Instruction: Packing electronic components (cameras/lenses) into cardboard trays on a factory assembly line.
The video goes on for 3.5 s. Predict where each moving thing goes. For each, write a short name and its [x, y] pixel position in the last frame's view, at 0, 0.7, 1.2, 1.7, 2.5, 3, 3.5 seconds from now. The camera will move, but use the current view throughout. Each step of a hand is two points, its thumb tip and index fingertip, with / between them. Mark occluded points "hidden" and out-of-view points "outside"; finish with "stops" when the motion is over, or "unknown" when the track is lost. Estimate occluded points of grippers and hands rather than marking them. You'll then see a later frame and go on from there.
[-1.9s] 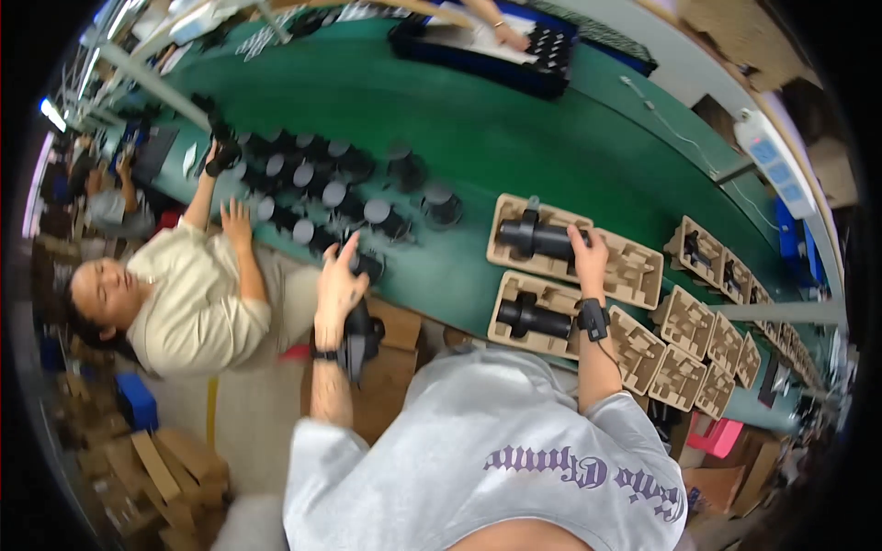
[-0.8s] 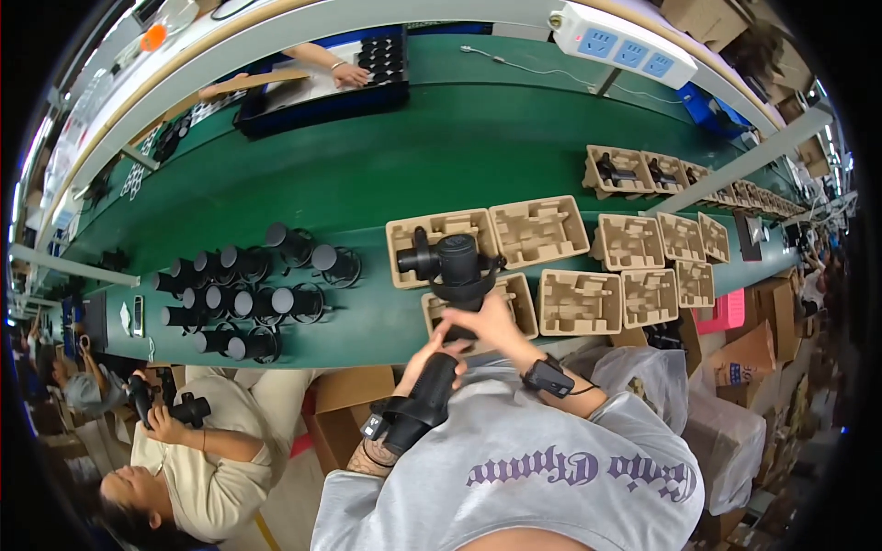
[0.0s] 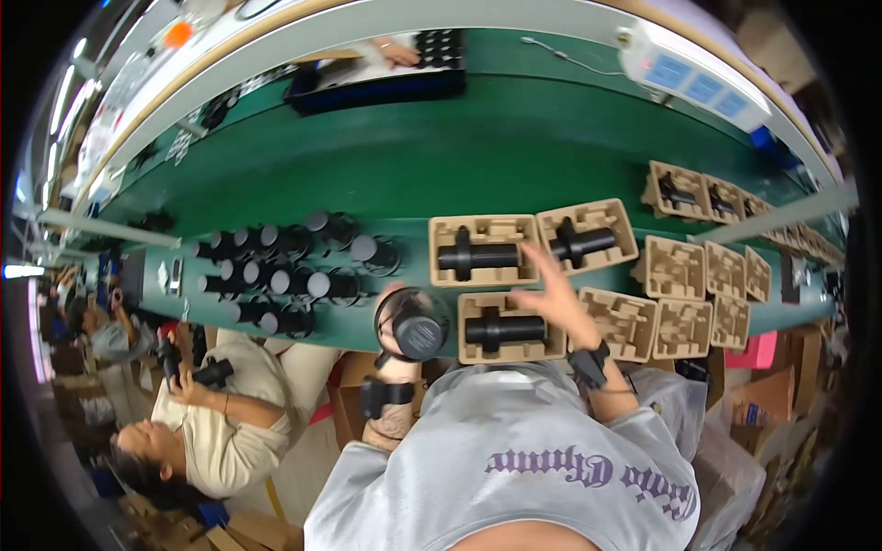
black cylindrical device: [415, 326] [625, 331] [612, 326] [630, 333] [756, 358] stops
black cylindrical device: [375, 253] [391, 285] [347, 329] [383, 381] [543, 370] [551, 363] [649, 328]
black cylindrical device: hidden hidden [342, 278] [422, 281] [642, 335] [665, 329] [676, 332]
left hand: [387, 297]/[390, 294] [364, 241]/[356, 216] [335, 277]/[321, 256] [364, 296]/[388, 285] [602, 326]/[602, 355] [605, 330]/[620, 334] [637, 356]/[639, 343]
right hand: [515, 295]/[523, 245] [634, 340]/[614, 321] [606, 342]/[619, 324] [615, 342]/[618, 319] [625, 359]/[629, 318] [671, 340]/[673, 318] [652, 361]/[656, 319]

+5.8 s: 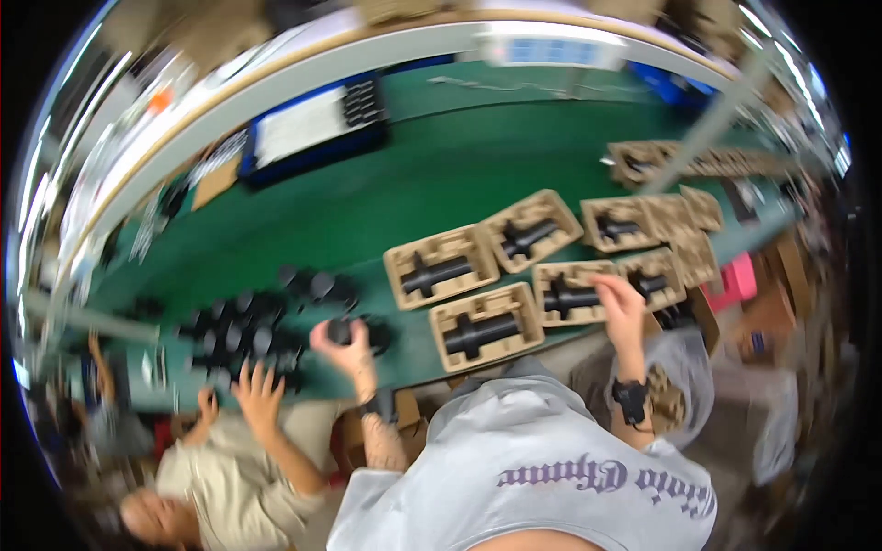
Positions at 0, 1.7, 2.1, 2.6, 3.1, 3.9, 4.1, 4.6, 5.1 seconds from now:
black cylindrical device: hidden [594, 283] [693, 253] stops
black cylindrical device: [356, 333] [487, 357] [569, 329] [558, 317] [653, 255] [662, 204] [663, 216] [656, 221] [658, 226]
left hand: [353, 318]/[327, 318] [494, 296]/[499, 277] [570, 266]/[591, 263] [562, 249]/[578, 249] [607, 284]/[613, 294] [586, 292]/[592, 290] [575, 295]/[581, 292] [570, 288]/[576, 287] [456, 282]/[450, 275]
right hand: [602, 287]/[595, 281] [631, 312]/[623, 264] [697, 272]/[702, 250] [671, 268]/[673, 259] [667, 271]/[663, 242] [672, 218]/[673, 200] [681, 227]/[678, 219] [664, 224]/[670, 226] [659, 229]/[664, 218]

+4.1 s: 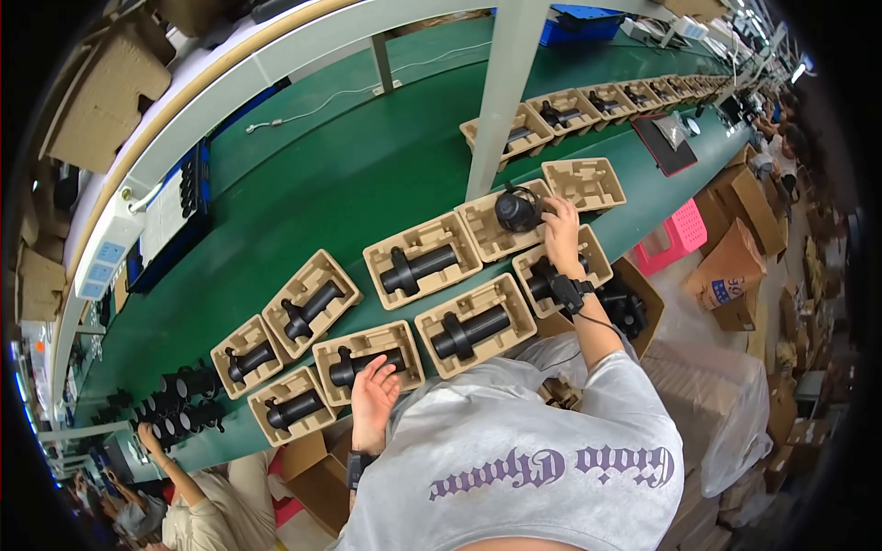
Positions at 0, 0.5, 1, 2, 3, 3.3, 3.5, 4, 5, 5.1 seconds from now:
molded cardboard tray: [249, 360] [249, 360] [249, 360] [249, 360] [249, 360] [249, 360] [249, 360] [249, 360] [261, 340] [261, 340]
molded cardboard tray: [311, 303] [311, 303] [311, 303] [311, 303] [311, 303] [311, 303] [311, 303] [311, 303] [332, 301] [332, 301]
black cylindrical device: [249, 362] [249, 362] [249, 362] [249, 362] [249, 362] [249, 362] [249, 362] [249, 362] [262, 346] [263, 346]
black cylindrical device: [309, 310] [309, 310] [309, 310] [309, 310] [309, 310] [309, 310] [309, 310] [309, 310] [328, 309] [328, 309]
black cylindrical device: [415, 269] [415, 269] [415, 269] [415, 269] [415, 269] [415, 269] [415, 269] [415, 269] [432, 259] [432, 257]
black cylindrical device: [520, 211] [510, 221] [516, 226] [506, 228] stops
black cylindrical device: hidden hidden hidden [274, 362] [586, 177] [565, 182] [566, 184] [571, 185] [579, 189] [579, 189]
left hand: [367, 367]/[383, 356] [357, 361]/[374, 353] [250, 377]/[249, 368] [231, 381]/[248, 352] [418, 339]/[427, 330] [418, 333]/[427, 326] [415, 338]/[423, 331] [398, 349]/[399, 342] [308, 320]/[293, 315] [308, 321]/[293, 316]
right hand: [546, 222]/[540, 213] [515, 226]/[530, 224] [512, 232]/[523, 214] [386, 360]/[368, 337] [573, 167]/[582, 168] [566, 169]/[575, 172] [567, 167]/[577, 171] [560, 189]/[567, 183] [389, 273]/[394, 258] [388, 273]/[393, 256]

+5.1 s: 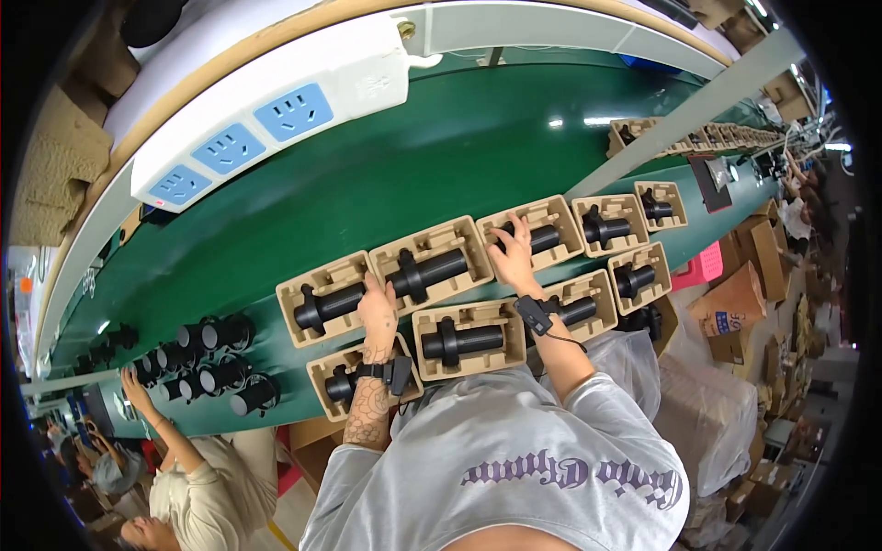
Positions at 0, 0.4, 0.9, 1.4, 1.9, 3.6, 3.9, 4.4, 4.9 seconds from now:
molded cardboard tray: [328, 299] [328, 300] [326, 290] [308, 251] [358, 219] [513, 165] stops
molded cardboard tray: [430, 266] [435, 273] [434, 264] [413, 210] [455, 188] [579, 149] stops
molded cardboard tray: [532, 238] [528, 232] [531, 235] [514, 174] [535, 162] [626, 135] stops
black cylindrical device: [328, 306] [328, 306] [326, 298] [303, 259] [351, 224] [509, 170] stops
black cylindrical device: [425, 274] [427, 281] [427, 271] [408, 219] [449, 194] [576, 153] stops
black cylindrical device: [535, 240] [534, 237] [538, 240] [517, 179] [537, 166] [621, 135] stops
left hand: [390, 284]/[368, 275] [388, 291]/[368, 277] [381, 285]/[362, 274] [350, 236]/[331, 226] [403, 205]/[387, 198] [375, 468]/[442, 441] [382, 445]/[379, 443] [421, 350]/[407, 364] [412, 333]/[397, 349]
right hand: [490, 247]/[494, 230] [487, 242]/[490, 223] [478, 262]/[488, 251] [464, 202]/[472, 191] [491, 176]/[499, 165] [543, 330]/[546, 320] [538, 331]/[543, 320] [515, 332]/[523, 317] [518, 315]/[524, 302]

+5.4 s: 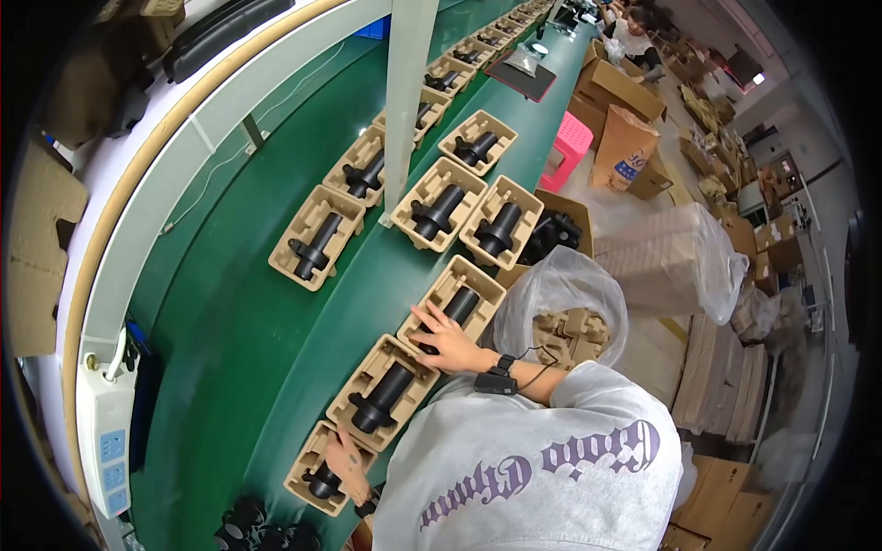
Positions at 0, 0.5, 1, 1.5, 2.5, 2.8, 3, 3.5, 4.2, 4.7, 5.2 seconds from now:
molded cardboard tray: [325, 468] [323, 464] [328, 466] [338, 470] [222, 466] [225, 470] [229, 457] [214, 439] [220, 429] stops
molded cardboard tray: [383, 393] [386, 392] [389, 392] [391, 397] [245, 398] [260, 395] [267, 378] [252, 364] [254, 354] stops
molded cardboard tray: [453, 307] [446, 305] [450, 302] [446, 309] [288, 308] [313, 286] [313, 280] [298, 275] stops
molded cardboard tray: [438, 204] [438, 204] [438, 204] [438, 204] [438, 204] [438, 204] [438, 204] [438, 204] [429, 221] [369, 358] [379, 361]
molded cardboard tray: [502, 222] [502, 222] [502, 222] [502, 222] [502, 222] [502, 222] [502, 222] [502, 222] [496, 238] [444, 267] [428, 280]
black cylindrical device: [324, 479] [324, 469] [328, 469] [340, 473] [221, 468] [224, 459] [226, 453] [217, 444] [223, 434] stops
black cylindrical device: [382, 399] [385, 398] [391, 400] [392, 403] [242, 403] [252, 405] [262, 376] [251, 373] [257, 360] stops
black cylindrical device: [453, 311] [452, 304] [454, 301] [451, 308] [287, 315] [306, 288] [310, 287] [298, 283] stops
black cylindrical device: [498, 229] [498, 229] [498, 229] [498, 229] [498, 229] [498, 229] [498, 229] [498, 229] [493, 246] [442, 275] [431, 287]
black cylindrical device: [436, 212] [436, 212] [436, 212] [436, 212] [436, 212] [436, 212] [436, 212] [436, 212] [428, 230] [370, 366] [377, 375]
left hand: [342, 424]/[341, 432] [359, 417]/[347, 429] [377, 425]/[359, 437] [381, 432]/[366, 438] [228, 424]/[228, 434] [241, 412]/[234, 419] [248, 401]/[242, 408] [246, 394]/[234, 396] [411, 268]/[408, 275] [357, 416]/[341, 413] [387, 351]/[376, 350]
right hand: [423, 357]/[413, 338] [417, 356]/[414, 331] [422, 352]/[414, 321] [426, 353]/[433, 346] [256, 355]/[252, 341] [267, 344]/[267, 333] [276, 332]/[275, 319] [338, 332]/[326, 314] [527, 212]/[529, 212] [480, 245]/[487, 246] [464, 198]/[462, 182]

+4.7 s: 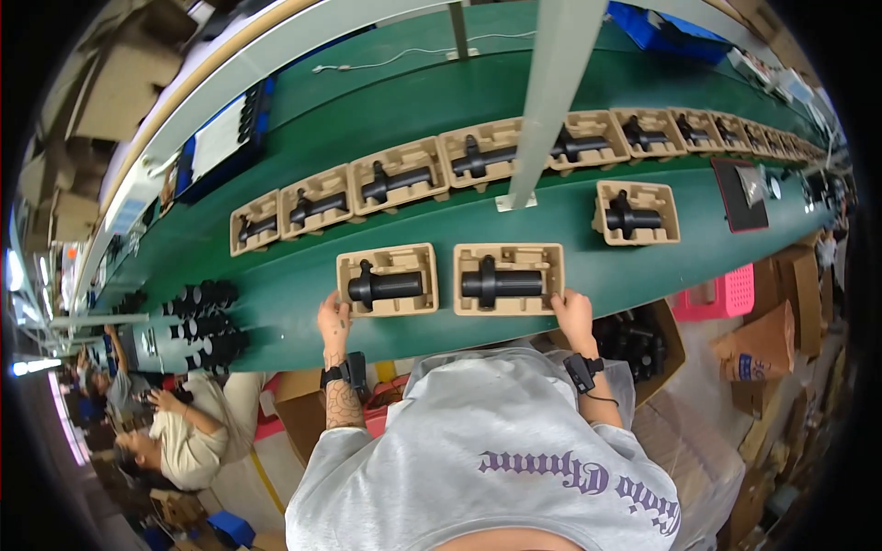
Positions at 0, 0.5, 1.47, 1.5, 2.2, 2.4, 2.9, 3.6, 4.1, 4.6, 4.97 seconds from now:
molded cardboard tray: [386, 280] [370, 291] [206, 311] [196, 307] [161, 248] [179, 253] [191, 251] [188, 262] stops
molded cardboard tray: [509, 278] [474, 276] [274, 266] [259, 262] [201, 226] [219, 231] [231, 236] [208, 251] stops
molded cardboard tray: [637, 214] [637, 214] [552, 266] [546, 268] [398, 296] [393, 298] [382, 302] [352, 302] [337, 299] [206, 291] [143, 303]
black cylindrical device: [499, 282] [467, 283] [271, 272] [256, 270] [199, 232] [217, 236] [230, 240] [211, 252] stops
black cylindrical device: [382, 285] [360, 298] [208, 319] [199, 316] [162, 249] [180, 256] [192, 254] [190, 263] stops
black cylindrical device: [631, 218] [631, 218] [547, 270] [540, 271] [399, 299] [394, 300] [384, 303] [348, 303] [336, 300] [205, 290] [145, 303]
left hand: [344, 304]/[339, 291] [399, 289]/[394, 280] [257, 287]/[249, 292] [239, 282]/[232, 290] [188, 234]/[184, 233] [207, 242]/[205, 239] [221, 243]/[221, 243] [235, 240]/[232, 240] [322, 311]/[332, 306] [227, 310]/[214, 302] [160, 315]/[157, 304]
right hand: [554, 294]/[560, 301] [581, 246]/[594, 232] [518, 297]/[529, 292] [511, 297]/[523, 294] [391, 322]/[397, 320] [387, 322]/[394, 321] [378, 321]/[384, 321] [377, 308]/[384, 293] [395, 305]/[403, 301] [262, 295]/[272, 289] [201, 299]/[201, 285]

